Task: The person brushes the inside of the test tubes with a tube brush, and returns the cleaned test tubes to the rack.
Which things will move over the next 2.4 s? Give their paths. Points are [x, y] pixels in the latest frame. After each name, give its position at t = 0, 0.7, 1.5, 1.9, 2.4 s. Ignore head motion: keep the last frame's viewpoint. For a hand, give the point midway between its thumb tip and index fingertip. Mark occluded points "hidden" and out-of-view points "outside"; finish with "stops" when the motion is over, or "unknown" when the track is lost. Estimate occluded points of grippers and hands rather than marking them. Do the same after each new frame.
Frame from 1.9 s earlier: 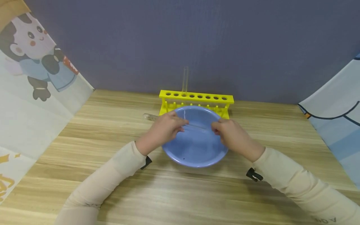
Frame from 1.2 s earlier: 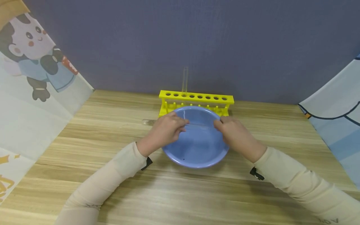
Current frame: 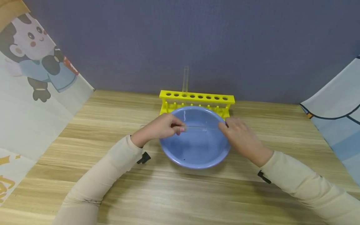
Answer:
wire tube brush with brown bristles: [188, 128] [191, 130] [196, 130] [198, 130] [200, 130]
left hand: [185, 132] [185, 130] [182, 127] [182, 125] [179, 125]
right hand: [228, 130] [233, 131] [236, 139] [238, 141] [241, 138]

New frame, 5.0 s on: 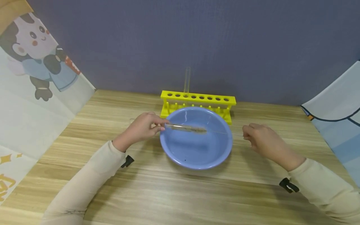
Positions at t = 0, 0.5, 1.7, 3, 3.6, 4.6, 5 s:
wire tube brush with brown bristles: [209, 131] [212, 132] [217, 130] [236, 129] [235, 128] [232, 129] [230, 133]
right hand: [250, 140] [251, 143] [260, 132] [283, 135] [282, 134] [272, 136] [270, 140]

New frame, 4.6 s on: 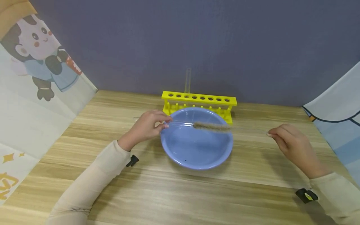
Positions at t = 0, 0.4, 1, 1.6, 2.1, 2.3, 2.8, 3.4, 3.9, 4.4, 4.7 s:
wire tube brush with brown bristles: [233, 129] [231, 133] [231, 131] [227, 133] [224, 132] [223, 132] [222, 133] [220, 133] [217, 134] [215, 134] [212, 133]
right hand: [273, 137] [271, 140] [270, 145] [267, 146] [264, 144] [263, 144] [266, 142] [262, 141] [259, 143] [255, 143] [252, 144]

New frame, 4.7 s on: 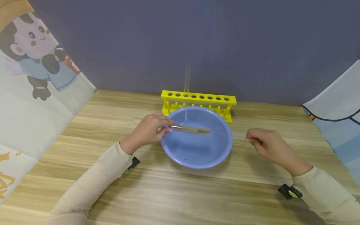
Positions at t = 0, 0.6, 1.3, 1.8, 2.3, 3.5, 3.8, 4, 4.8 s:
wire tube brush with brown bristles: [212, 133] [208, 133] [205, 131] [204, 131] [202, 132] [201, 133] [200, 132] [199, 132] [197, 132]
right hand: [252, 143] [248, 146] [249, 138] [247, 136] [245, 136] [242, 136] [242, 137] [240, 139] [235, 141]

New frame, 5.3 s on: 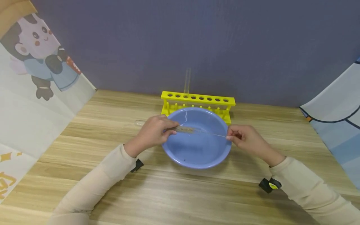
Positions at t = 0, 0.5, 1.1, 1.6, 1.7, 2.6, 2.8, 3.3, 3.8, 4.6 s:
clear glass test tube: [167, 127] [167, 127] [168, 128] [169, 129] [170, 129] [172, 130] [173, 131] [176, 132] stops
wire tube brush with brown bristles: [194, 131] [191, 130] [190, 130] [189, 131] [189, 131] [183, 132] [182, 133] [182, 133] stops
left hand: [179, 130] [179, 129] [180, 130] [182, 131] [182, 131] [184, 134] [185, 135] [187, 136] stops
right hand: [231, 141] [228, 140] [230, 138] [226, 137] [225, 137] [220, 140] [219, 141] [218, 142] [217, 144] [215, 146]

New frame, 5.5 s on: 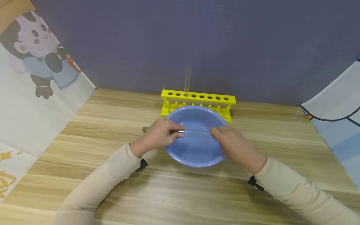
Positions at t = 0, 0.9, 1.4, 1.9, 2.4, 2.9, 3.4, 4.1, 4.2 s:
clear glass test tube: [175, 131] [175, 132] [175, 130] [176, 127] [175, 125] [175, 124] stops
wire tube brush with brown bristles: [179, 131] [181, 133] [183, 131] [186, 128] stops
left hand: [186, 134] [183, 136] [185, 133] [186, 129] [185, 128] stops

